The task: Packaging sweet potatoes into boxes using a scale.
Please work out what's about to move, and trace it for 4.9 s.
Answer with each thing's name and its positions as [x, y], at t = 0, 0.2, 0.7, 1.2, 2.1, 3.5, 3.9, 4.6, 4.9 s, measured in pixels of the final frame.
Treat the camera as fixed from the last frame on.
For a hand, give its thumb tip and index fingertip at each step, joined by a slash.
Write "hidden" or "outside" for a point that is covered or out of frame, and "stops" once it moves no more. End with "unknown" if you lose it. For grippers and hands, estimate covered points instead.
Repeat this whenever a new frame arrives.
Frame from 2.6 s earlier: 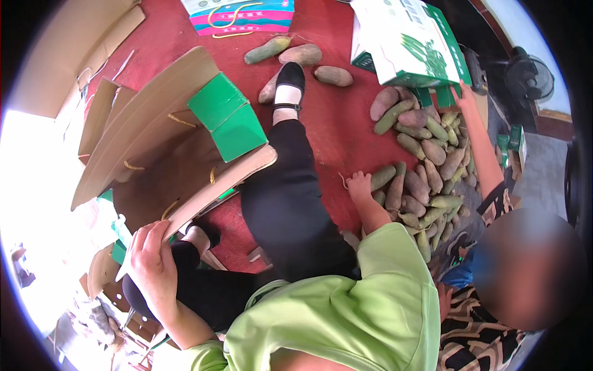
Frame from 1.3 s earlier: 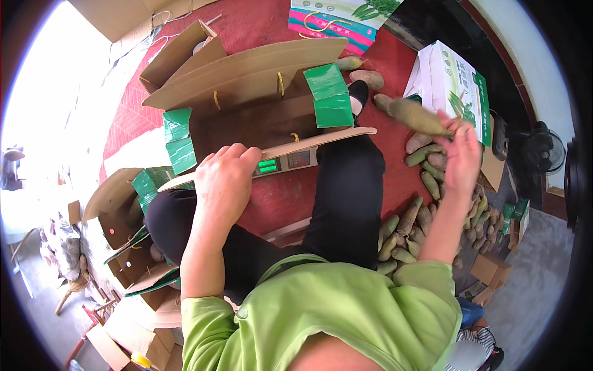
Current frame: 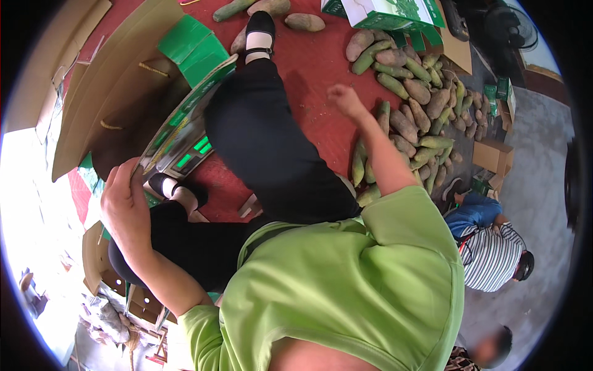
green-flapped cardboard box with yellow handles: [144, 107] [142, 104] [147, 97] [133, 109] [122, 128] [133, 111] [137, 111] [124, 129] [124, 133]
long green sweet potato: [359, 161] [359, 161] [359, 161] [359, 161] outside hidden [174, 133] stops
green sweet potato with a root: hidden hidden hidden hidden [334, 221] [334, 151] [331, 133] [317, 72] outside
left hand: [133, 173]/[135, 161] [128, 177]/[127, 166] [125, 174]/[125, 163] [140, 174]/[140, 165] [144, 171]/[145, 166] [136, 178]/[135, 169] [144, 180]/[142, 168] [148, 185]/[148, 177] [152, 174]/[151, 170]
right hand: [328, 96]/[326, 94] [339, 130]/[339, 127] [368, 158]/[370, 153] [365, 154]/[364, 153] outside [338, 154]/[341, 145] [334, 163]/[343, 146] [316, 95]/[316, 70] [266, 14]/outside

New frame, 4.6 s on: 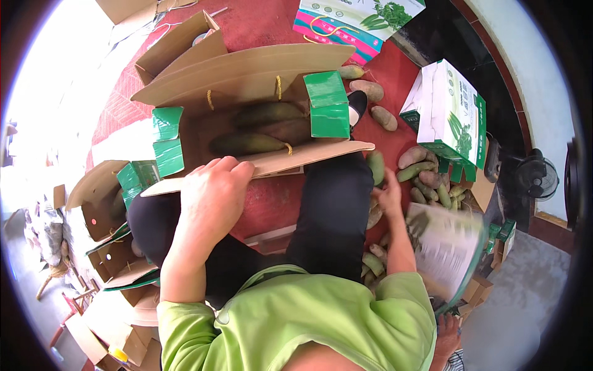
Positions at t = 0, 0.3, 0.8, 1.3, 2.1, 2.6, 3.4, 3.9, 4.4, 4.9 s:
green-flapped cardboard box with yellow handles: [250, 121] [246, 122] [233, 125] [260, 123] [280, 109] [271, 111] [259, 118] [253, 120] [255, 118] [275, 112]
green sweet potato with a root: [375, 168] [409, 95] [221, 121] [234, 114] stops
tapered brown sweet potato: [373, 217] [373, 217] [373, 217] [373, 217] [370, 215] [364, 195] [379, 159] [325, 71] [282, 119] [282, 119]
left hand: [238, 180]/[243, 174] [247, 175]/[245, 170] [246, 177]/[246, 172] [242, 170]/[243, 163] [240, 164]/[239, 157] [240, 176]/[239, 164] [253, 183]/[248, 168] [259, 179]/[248, 173] [249, 176]/[248, 165] [244, 170]/[242, 159]
right hand: [369, 187]/[379, 168] [407, 134]/[425, 86] [246, 133]/[236, 116] [332, 79]/[322, 62] [365, 220]/[376, 222] [359, 195]/[368, 201] [373, 168]/[378, 163] [345, 116]/[345, 55] [291, 107]/[273, 87] [381, 154]/[383, 157]

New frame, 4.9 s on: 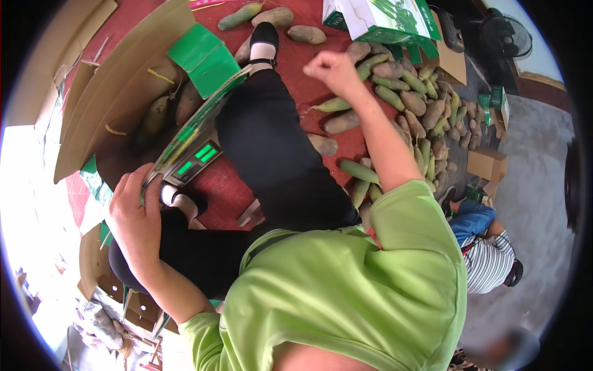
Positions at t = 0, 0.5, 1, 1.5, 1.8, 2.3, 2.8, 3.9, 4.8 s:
green-flapped cardboard box with yellow handles: [148, 107] [153, 96] [146, 112] [134, 124] [127, 131] [128, 136] [134, 129] [149, 108] [138, 121]
reddish-brown sweet potato: [322, 145] [313, 139] [323, 122] [337, 100] [346, 85] [206, 29] [172, 138] stops
long green sweet potato with a root: [335, 104] [335, 104] [335, 104] [335, 104] [335, 104] [335, 104] [335, 104] [337, 98] [351, 92]
left hand: [154, 176]/[148, 168] [147, 176]/[143, 167] [158, 194]/[151, 178] [152, 198]/[146, 185] [149, 193]/[144, 183] [150, 190]/[147, 180] [148, 193]/[145, 184] [149, 188]/[144, 174] [157, 189]/[150, 178]
right hand: [306, 69]/[312, 72] [326, 146]/[332, 133] [304, 138]/[307, 133] [326, 130]/[334, 116] [341, 91]/[354, 69] [190, 50]/outside [136, 98]/[137, 76] [309, 111]/[309, 107] [355, 79]/[359, 81]

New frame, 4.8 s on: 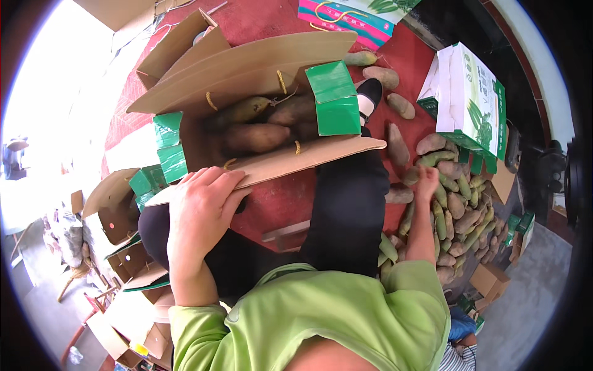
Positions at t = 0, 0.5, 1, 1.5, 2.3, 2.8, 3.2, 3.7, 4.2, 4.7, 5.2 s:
green-flapped cardboard box with yellow handles: [252, 119] [245, 122] [236, 128] [228, 129] [225, 133] [227, 133] [246, 131] [277, 114] [271, 113] [271, 110] [245, 123]
long green sweet potato with a root: [412, 174] [448, 91] [275, 119] [285, 141] [269, 144] [267, 148] [281, 140] stops
plump brown sweet potato: hidden hidden hidden hidden hidden hidden hidden [382, 186] [375, 177] [383, 182] [391, 138]
left hand: [240, 191]/[237, 177] [246, 195]/[240, 180] [250, 201]/[242, 183] [247, 204]/[245, 187] [245, 208]/[245, 187] [249, 207]/[246, 189] [243, 199]/[238, 178] [229, 184]/[225, 172] [237, 187]/[228, 181] [264, 201]/[245, 185] [248, 196]/[235, 186]
right hand: [421, 165]/[422, 168] [544, 112]/[539, 104] [246, 103]/[248, 98] [260, 154]/[262, 139] [243, 152]/[246, 132] [285, 151]/[277, 140] [221, 127]/[211, 107] [394, 149]/[396, 137] [360, 187]/[360, 178] [363, 184]/[364, 175] [384, 148]/[395, 130]

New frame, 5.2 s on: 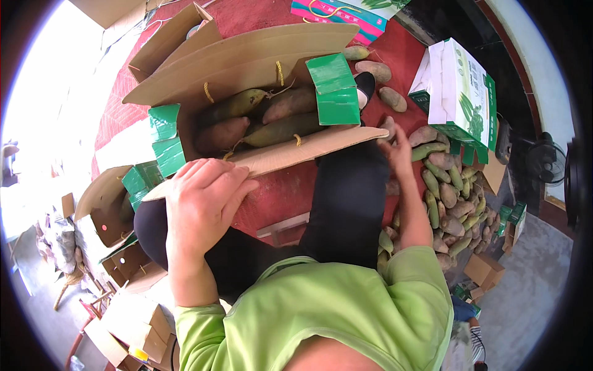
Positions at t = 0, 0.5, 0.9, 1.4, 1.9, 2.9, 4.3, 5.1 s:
green-flapped cardboard box with yellow handles: [252, 109] [250, 112] [243, 107] [246, 102] [243, 99] [252, 109] [246, 103] [246, 103]
plump brown sweet potato: [386, 131] [335, 55] [265, 109] stops
smooth pale green sweet potato: [402, 240] [402, 240] [402, 240] [402, 240] [350, 224] [297, 207] [237, 109] [248, 147]
left hand: [254, 184]/[241, 174] [246, 180]/[238, 171] [240, 179]/[235, 167] [232, 173]/[229, 163] [219, 176]/[217, 165] [211, 170]/[208, 161] [192, 157]/[190, 150] [181, 150]/[183, 141]
right hand: [379, 141]/[390, 123] [338, 40]/outside [272, 117]/[260, 95] [389, 121]/[391, 112] [337, 173]/[342, 168] [340, 191]/[344, 184] [267, 101]/[269, 71] [362, 191]/[361, 188]

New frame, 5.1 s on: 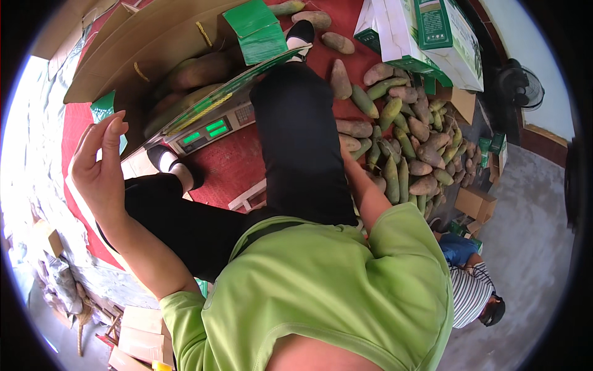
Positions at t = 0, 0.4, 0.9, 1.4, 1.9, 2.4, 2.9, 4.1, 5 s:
green-flapped cardboard box with yellow handles: [181, 72] [181, 72] [181, 72] [181, 72] [181, 72] [181, 72] [181, 72] [181, 69] [109, 118]
plump brown sweet potato: [202, 71] [202, 71] [202, 71] [202, 71] [202, 71] [193, 78] outside hidden hidden
left hand: [116, 121]/[118, 114] [108, 113]/[112, 108] [107, 114]/[110, 109] [122, 111]/[121, 106] [131, 116]/[127, 111] [131, 125]/[128, 117] [123, 119]/[124, 113] [161, 143]/[160, 140] [97, 214]/[96, 217]
right hand: [328, 139]/[326, 136] [310, 148]/[308, 145] [316, 143]/[313, 141] [332, 98]/[327, 93] [199, 59]/[194, 43] [220, 88]/[208, 66] outside outside [76, 60]/[80, 52]

